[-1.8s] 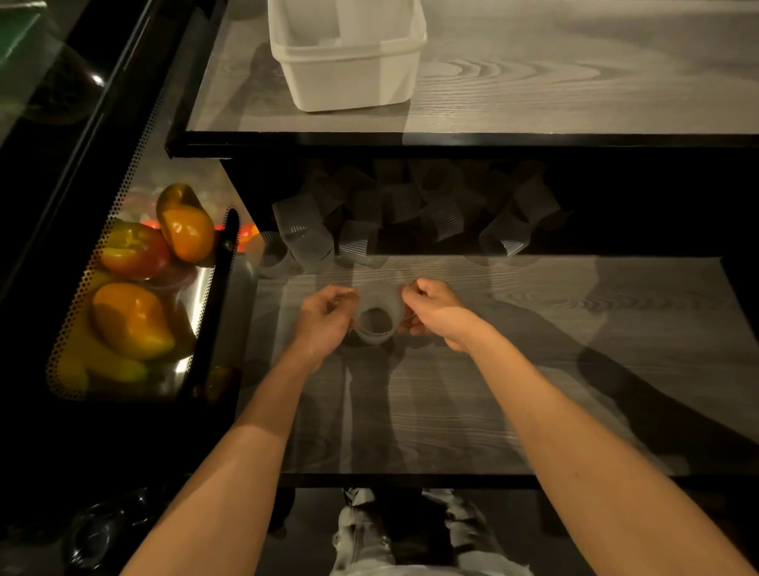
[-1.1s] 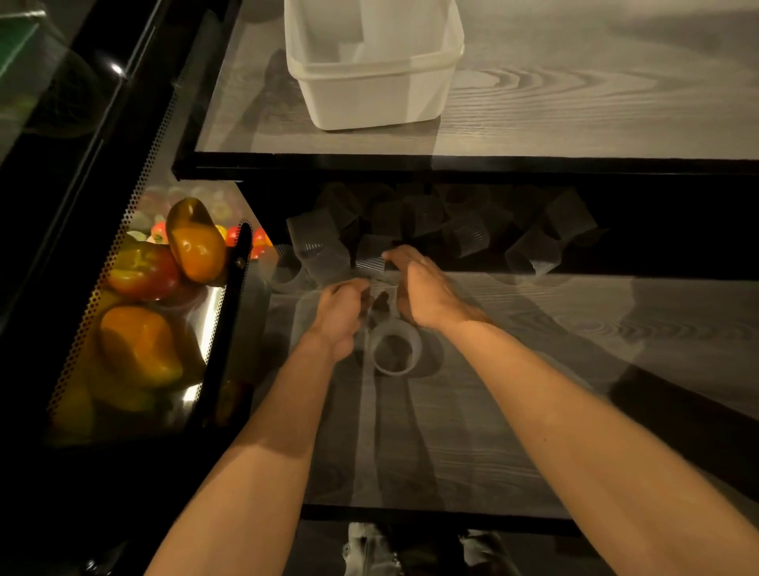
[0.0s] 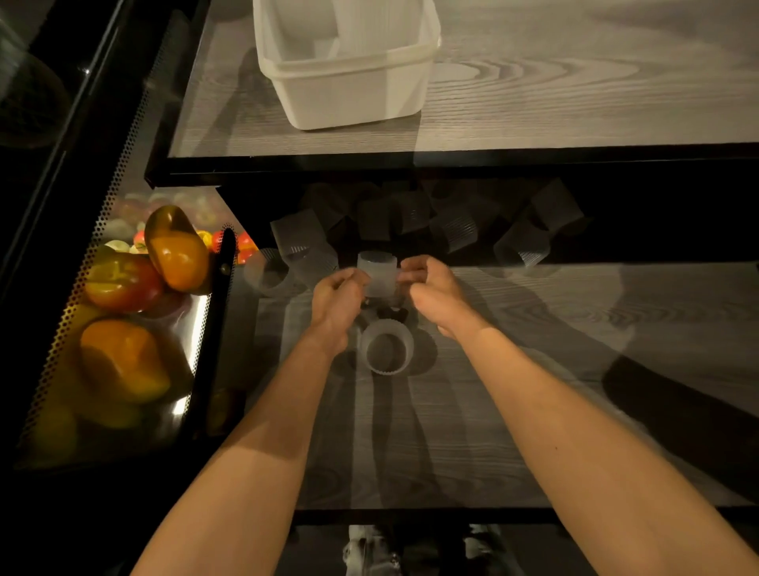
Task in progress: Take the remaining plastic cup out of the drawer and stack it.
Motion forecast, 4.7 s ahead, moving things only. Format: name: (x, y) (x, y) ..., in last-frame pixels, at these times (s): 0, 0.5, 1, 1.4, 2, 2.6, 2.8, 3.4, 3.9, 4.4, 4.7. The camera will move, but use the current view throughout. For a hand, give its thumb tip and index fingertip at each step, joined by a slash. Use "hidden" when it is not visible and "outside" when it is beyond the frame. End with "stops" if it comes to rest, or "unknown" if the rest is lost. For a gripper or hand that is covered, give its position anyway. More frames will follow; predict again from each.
translucent ribbed plastic cup: (377, 276) (389, 295) (386, 341) (387, 347) stops
translucent ribbed plastic cup: (298, 234) (298, 234) (298, 234) (298, 234) (297, 236) (343, 256) (362, 264) (368, 278) (368, 278) (369, 274) (368, 261)
translucent ribbed plastic cup: (313, 264) (313, 264) (313, 264) (313, 264) (313, 260) (352, 290) (372, 298) stops
left hand: (366, 277)/(368, 274) (363, 287)/(368, 287) (364, 325)/(367, 331) (324, 310)/(322, 311) (305, 261)/(291, 247) (342, 285)/(320, 263) (359, 298)/(335, 268) (361, 307)/(336, 275) (370, 307)/(345, 273) (374, 304)/(348, 274) (353, 276)/(336, 256)
right hand: (406, 289)/(401, 265) (416, 284)/(414, 294) (416, 335)/(410, 339) (408, 309)/(405, 309) (314, 262)/(334, 244) (354, 260)/(366, 260) (372, 273)/(386, 272) (377, 307)/(385, 262) (391, 290)/(386, 263) (392, 285)/(386, 260) (394, 257)/(393, 250)

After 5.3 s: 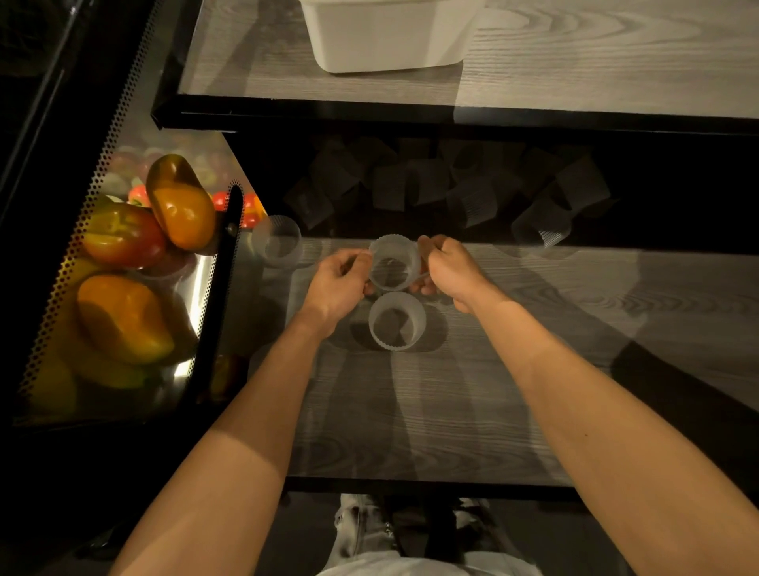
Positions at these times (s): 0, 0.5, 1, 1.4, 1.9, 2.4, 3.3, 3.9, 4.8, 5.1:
translucent ribbed plastic cup: (394, 261) (393, 247) (400, 293) (397, 309) (398, 319) (396, 324) (396, 324) hidden hidden hidden
translucent ribbed plastic cup: (276, 241) (276, 241) (276, 241) (276, 241) (276, 241) (276, 242) (371, 265) (398, 325) (522, 337) (522, 337)
left hand: (368, 253)/(376, 253) (369, 245)/(372, 239) (372, 274)/(379, 280) (368, 288)/(376, 289) (375, 298)/(378, 297) (294, 266)/(266, 263) (334, 267)/(338, 255) (374, 305)/(379, 297) (511, 252)/(508, 262) (548, 232)/(521, 218)
right hand: (422, 237)/(416, 250) (423, 237)/(411, 231) (430, 275)/(423, 282) (423, 297)/(420, 293) (424, 313)/(422, 302) (326, 251)/(322, 237) (397, 247)/(399, 239) (430, 321)/(422, 308) (561, 283)/(548, 287) (579, 238)/(584, 228)

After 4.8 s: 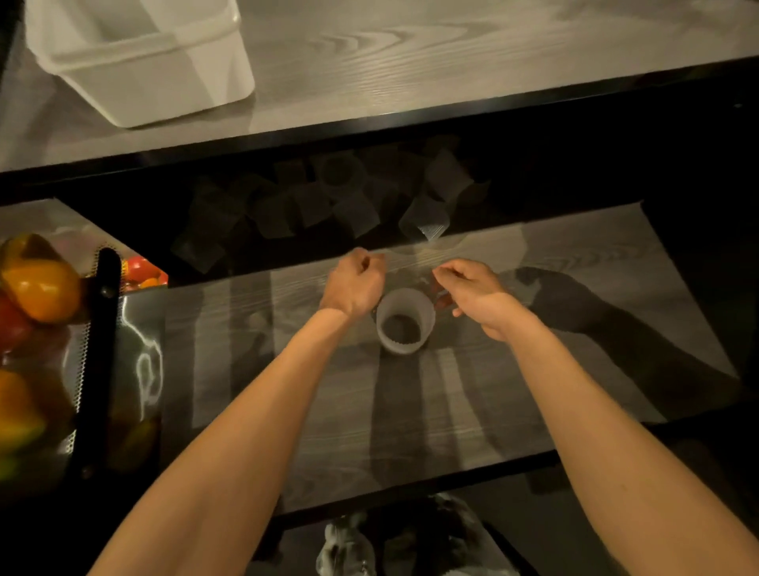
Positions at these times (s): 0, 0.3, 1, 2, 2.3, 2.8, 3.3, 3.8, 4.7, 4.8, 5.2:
translucent ribbed plastic cup: (425, 220) (427, 218) (417, 242) (404, 310) (399, 310) (401, 318) (398, 330) (398, 330) (398, 330) (398, 330) hidden
translucent ribbed plastic cup: (447, 176) (447, 176) (447, 176) (447, 176) (447, 176) (447, 176) (447, 176) (453, 180) (413, 274) (407, 291) (405, 310)
left hand: (381, 251)/(385, 261) (418, 225)/(399, 218) (403, 246)/(390, 226) (391, 337)/(379, 295) (380, 338)/(369, 295) (389, 348)/(376, 292) (428, 236)/(401, 202) (463, 206)/(432, 175) (383, 270)/(388, 262) (378, 284)/(382, 275) (382, 308)/(383, 291)
right hand: (437, 269)/(430, 275) (449, 224)/(458, 214) (429, 255)/(448, 218) (418, 339)/(414, 280) (412, 337)/(409, 276) (416, 350)/(414, 273) (465, 225)/(471, 211) (463, 207)/(473, 205) (416, 310)/(430, 265) (411, 327)/(425, 282) (416, 345)/(421, 286)

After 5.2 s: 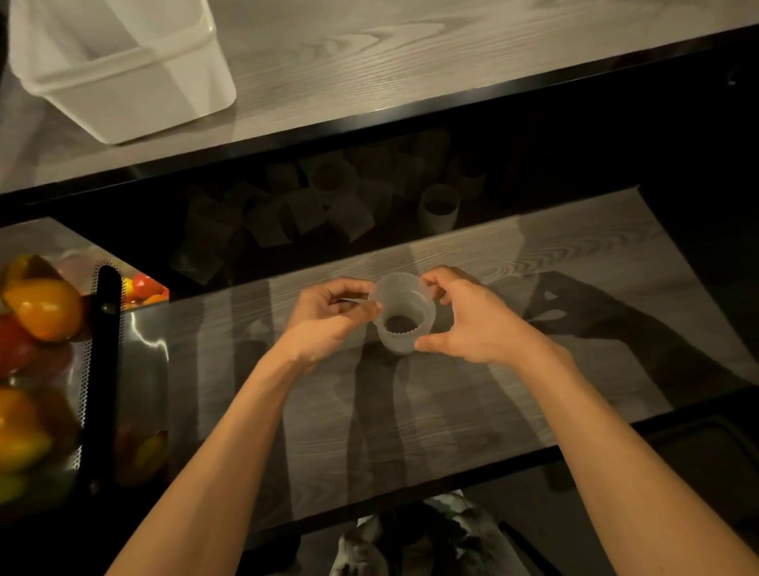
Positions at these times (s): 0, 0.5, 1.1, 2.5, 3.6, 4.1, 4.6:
translucent ribbed plastic cup: (439, 208) (439, 208) (439, 209) (440, 249) (440, 249) (440, 249) (437, 259)
translucent ribbed plastic cup: (467, 179) (467, 179) (467, 179) hidden (445, 215) (446, 226) (441, 238)
left hand: (376, 308)/(377, 290) (409, 218)/(408, 213) (431, 181)/(427, 196) (466, 181)/(451, 172) (436, 227)/(421, 227) (427, 228)/(421, 217) (415, 222)/(417, 228)
right hand: (413, 343)/(415, 283) (465, 252)/(464, 228) (464, 203)/(463, 203) (468, 184)/(478, 178) (461, 231)/(464, 207) (466, 243)/(466, 211) (468, 255)/(463, 221)

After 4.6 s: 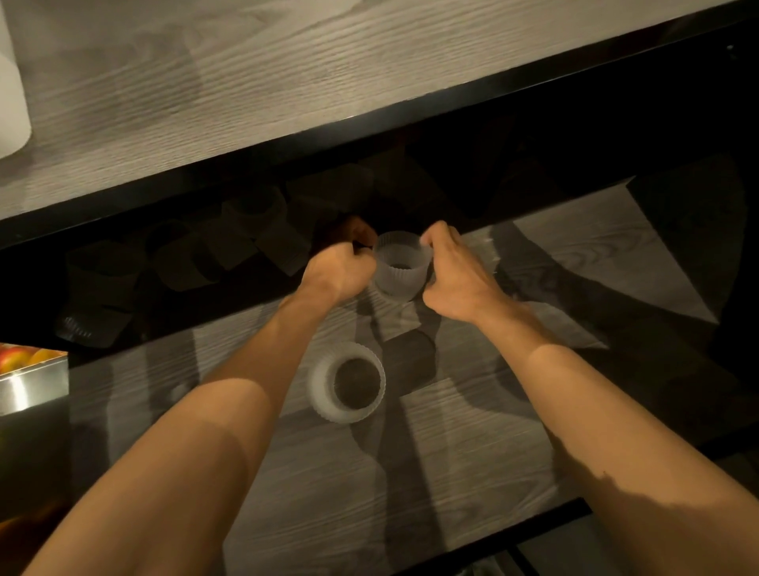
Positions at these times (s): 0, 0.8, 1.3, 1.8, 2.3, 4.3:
translucent ribbed plastic cup: (401, 278) (403, 272) (407, 266) (360, 334) (359, 358) hidden
translucent ribbed plastic cup: (401, 262) (402, 261) (405, 260) (345, 344) (339, 378) (353, 388)
left hand: (364, 250)/(368, 256) (363, 248)/(367, 261) (372, 237)/(376, 247) (299, 315)/(306, 313) (286, 365)/(294, 360) (352, 204)/(348, 156)
right hand: (431, 287)/(423, 247) (398, 287)/(409, 249) (401, 292)/(415, 231) (350, 389)/(344, 307) (342, 434)/(334, 347) (374, 183)/(393, 128)

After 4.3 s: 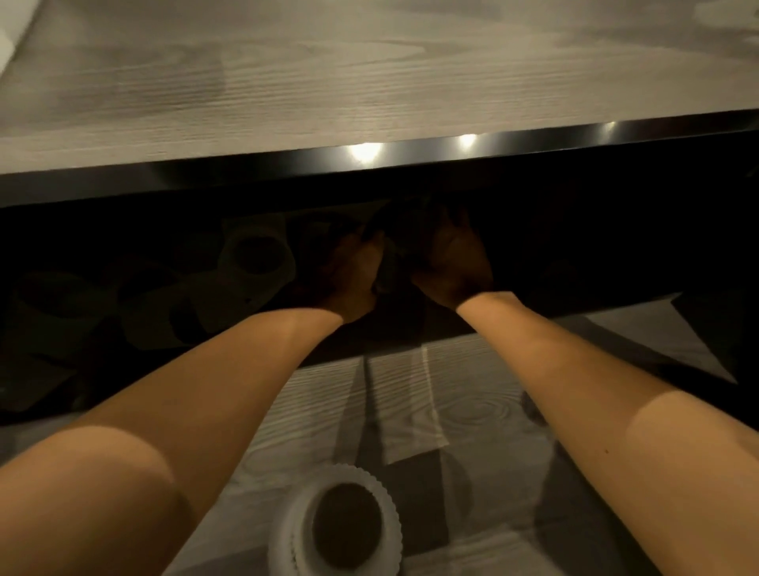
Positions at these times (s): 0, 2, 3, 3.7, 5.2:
translucent ribbed plastic cup: (401, 247) (322, 404) (283, 433) stops
translucent ribbed plastic cup: (257, 258) (257, 258) (257, 258) (264, 314) (264, 327)
left hand: (370, 276)/(374, 227) (336, 322)/(325, 361) (266, 355)/(265, 363) (220, 300)/(223, 290) (212, 320)/(227, 315)
right hand: (399, 258)/(425, 207) (383, 293)/(410, 264) (320, 362)/(344, 369) (293, 289)/(286, 289) (281, 315)/(311, 345)

